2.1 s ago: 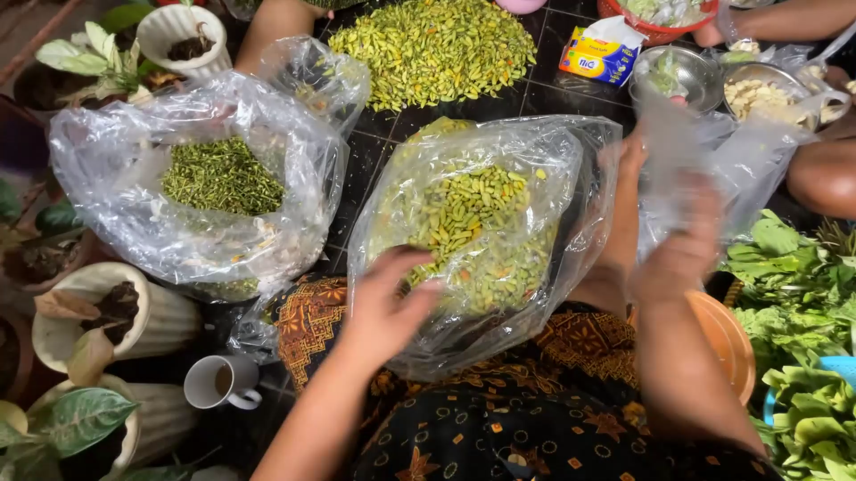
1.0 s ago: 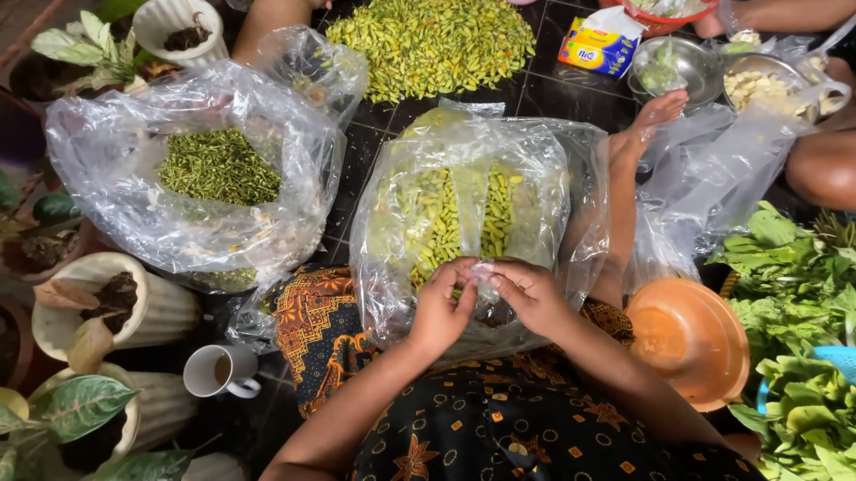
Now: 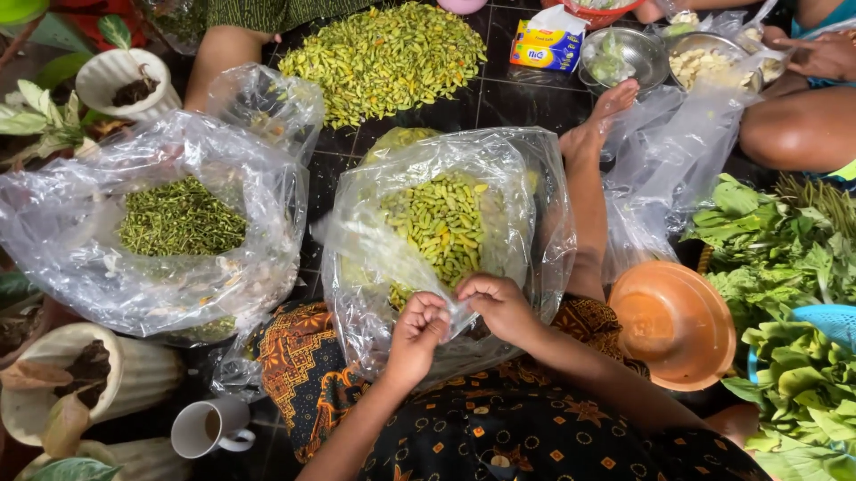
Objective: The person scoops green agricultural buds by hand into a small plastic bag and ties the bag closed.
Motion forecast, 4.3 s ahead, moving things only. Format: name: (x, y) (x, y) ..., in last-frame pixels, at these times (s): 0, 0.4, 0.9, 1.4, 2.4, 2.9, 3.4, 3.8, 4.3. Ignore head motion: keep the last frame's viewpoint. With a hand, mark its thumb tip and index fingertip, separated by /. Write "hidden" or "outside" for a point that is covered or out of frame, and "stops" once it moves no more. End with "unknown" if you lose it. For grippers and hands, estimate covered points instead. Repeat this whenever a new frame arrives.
small clear plastic bag: (395, 261) (424, 275) (450, 303) (455, 285) (437, 319) (426, 285) (434, 275) (434, 266) (426, 257)
left hand: (445, 315)/(441, 302) (434, 299)/(442, 313) (428, 303)/(436, 298) (427, 303)/(427, 292) (457, 356)/(430, 259) (444, 310)/(412, 254) (445, 295)/(420, 242) (449, 275)/(404, 223) (442, 271)/(391, 219)
right hand: (470, 298)/(459, 297) (464, 327)/(463, 321) (452, 314)/(455, 312) (462, 303)/(468, 309) (446, 317)/(436, 322) (442, 258)/(413, 215) (443, 235)/(424, 214) (438, 263)/(417, 256) (440, 215)/(418, 215)

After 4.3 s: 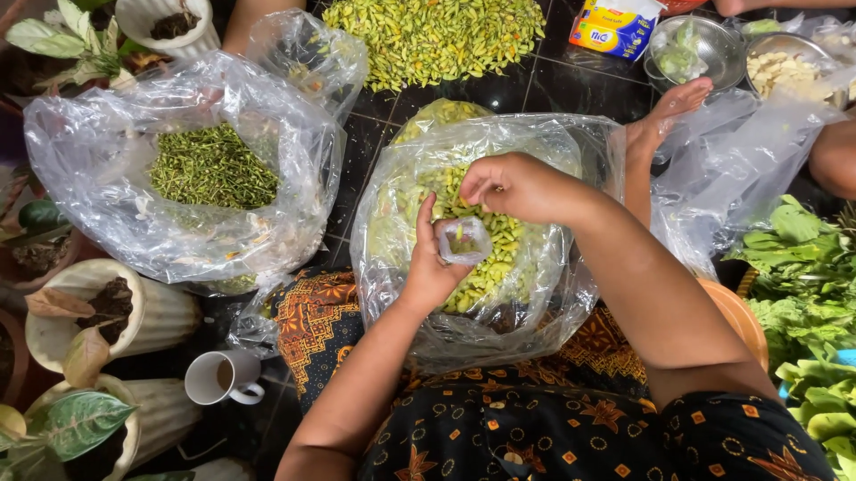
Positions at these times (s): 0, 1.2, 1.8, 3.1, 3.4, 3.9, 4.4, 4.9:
small clear plastic bag: (463, 242) (466, 255) (459, 254) (467, 266) (468, 262) (468, 236) (460, 236) (467, 247)
left hand: (477, 259)/(431, 196) (481, 270)/(441, 210) (475, 270)/(432, 208) (482, 289)/(479, 267) (474, 271)/(477, 274) (471, 261)/(473, 276) (472, 261)/(474, 279) (470, 270)/(482, 277)
right hand: (487, 200)/(463, 196) (480, 243)/(457, 223) (476, 263)/(468, 243) (460, 247)/(448, 230) (472, 275)/(438, 247) (489, 220)/(478, 193) (503, 197)/(497, 190) (500, 239)/(490, 239)

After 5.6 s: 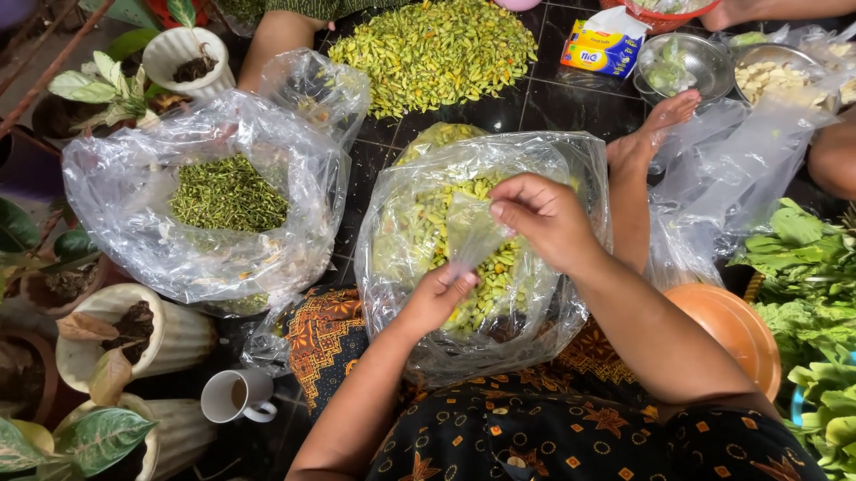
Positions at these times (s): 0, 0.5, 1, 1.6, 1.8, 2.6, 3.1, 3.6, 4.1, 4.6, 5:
small clear plastic bag: (473, 238) (476, 282) (465, 233) (476, 290) (467, 276) (469, 274) (469, 274) (487, 324) (593, 331) (651, 334) (690, 337)
left hand: (477, 277)/(479, 281) (470, 297)/(474, 295) (457, 217)/(468, 214) (464, 275)/(475, 271) (461, 268)/(472, 263) (473, 290)/(475, 287) (479, 286)/(485, 282) (479, 293)/(497, 288) (555, 346)/(566, 304) (516, 321)/(521, 286) (507, 316)/(511, 288)
right hand: (493, 207)/(489, 192) (503, 279)/(499, 276) (477, 297)/(463, 309) (485, 269)/(485, 261) (467, 290)/(477, 279) (481, 284)/(486, 280) (484, 281)/(487, 280) (489, 289)/(491, 290) (635, 331)/(630, 321) (688, 298)/(677, 313) (679, 232)/(700, 218)

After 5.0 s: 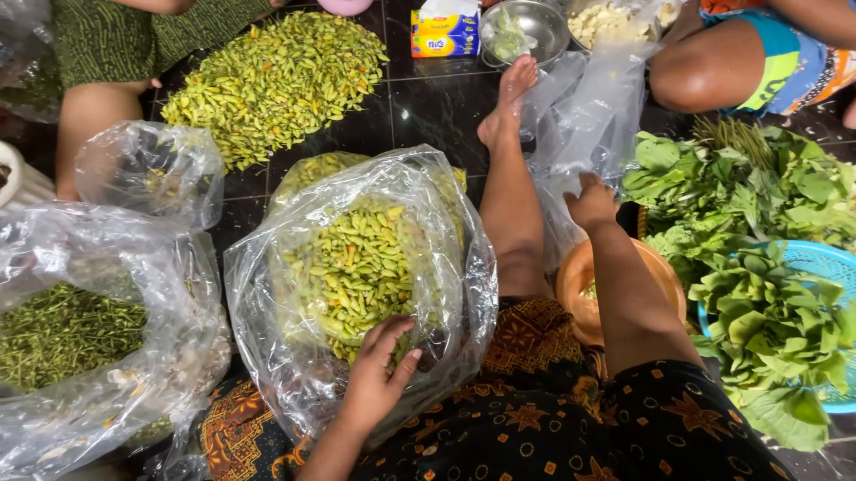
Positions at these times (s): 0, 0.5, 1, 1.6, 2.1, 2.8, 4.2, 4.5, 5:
small clear plastic bag: hidden (455, 280) (360, 297) (353, 308) (344, 322) (381, 347) (347, 324) (347, 318) (334, 318)
left hand: (418, 352)/(414, 321) (419, 331)/(413, 305) (400, 375)/(396, 377) (342, 346)/(351, 345) (342, 350)/(339, 341) (398, 401)/(344, 330) (367, 339)/(327, 295) (371, 323)/(312, 277) (366, 334)/(302, 289)
right hand: (566, 193)/(580, 173) (415, 348)/(410, 360) (410, 326)/(401, 331) (384, 348)/(368, 337) (385, 325)/(390, 339) (390, 358)/(384, 352) (349, 302)/(326, 287) (346, 320)/(319, 315) (380, 306)/(361, 276)

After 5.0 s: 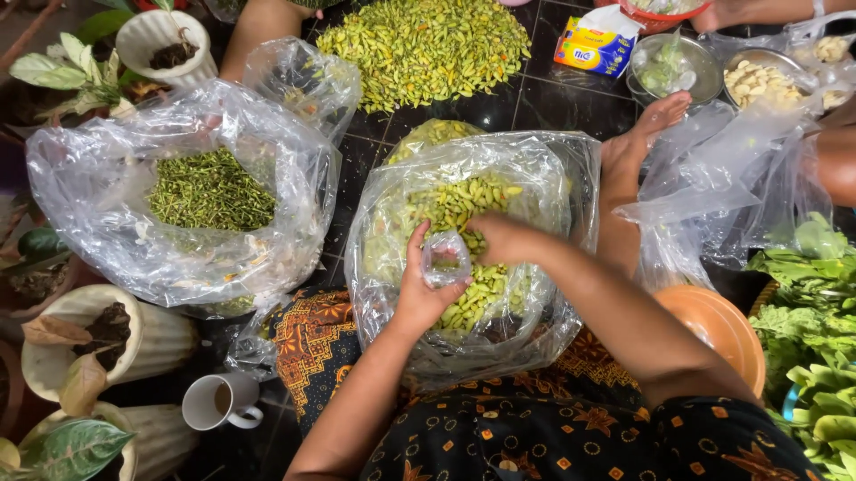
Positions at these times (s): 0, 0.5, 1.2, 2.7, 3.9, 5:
small clear plastic bag: (445, 259) (444, 267) (458, 269) (463, 266) (459, 275) (469, 245)
left hand: (469, 283)/(426, 225) (467, 293)/(427, 231) (480, 282)/(440, 220) (488, 281)/(442, 215) (468, 270)/(477, 272) (463, 268)/(485, 282)
right hand: (480, 266)/(468, 235) (477, 289)/(467, 259) (469, 256)/(449, 249) (472, 257)/(450, 244) (467, 266)/(454, 263) (484, 245)/(480, 235)

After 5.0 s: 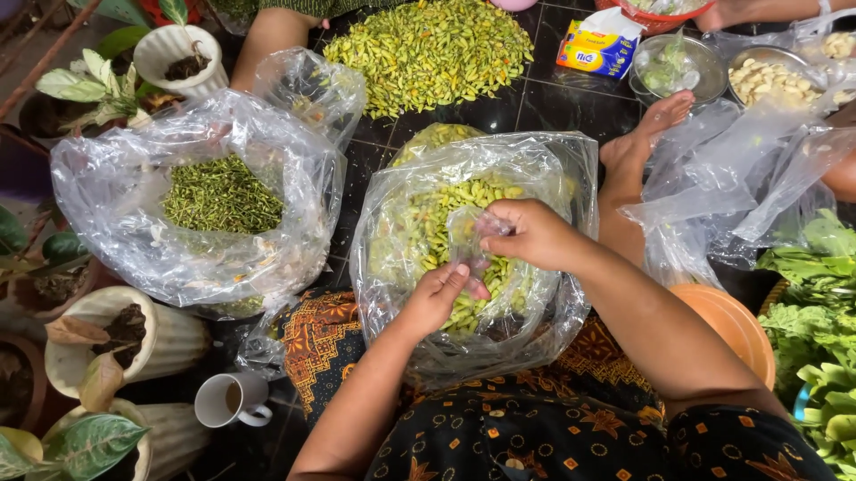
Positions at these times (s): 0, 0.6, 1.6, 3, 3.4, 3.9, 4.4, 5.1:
small clear plastic bag: (471, 243) (482, 269) (466, 274) (457, 257) (456, 265) (461, 282) (465, 278) (495, 306)
left hand: (465, 266)/(487, 280) (469, 277)/(480, 294) (478, 275)/(480, 268) (448, 254)/(458, 250) (454, 262)/(459, 250) (464, 274)/(469, 273) (464, 270)/(467, 274) (498, 285)/(502, 289)
right hand: (485, 243)/(481, 233) (478, 249)/(477, 250) (479, 254)/(468, 255) (456, 265)/(463, 258) (465, 269)/(468, 264) (469, 267)/(468, 261) (471, 268)/(474, 266) (507, 272)/(510, 274)

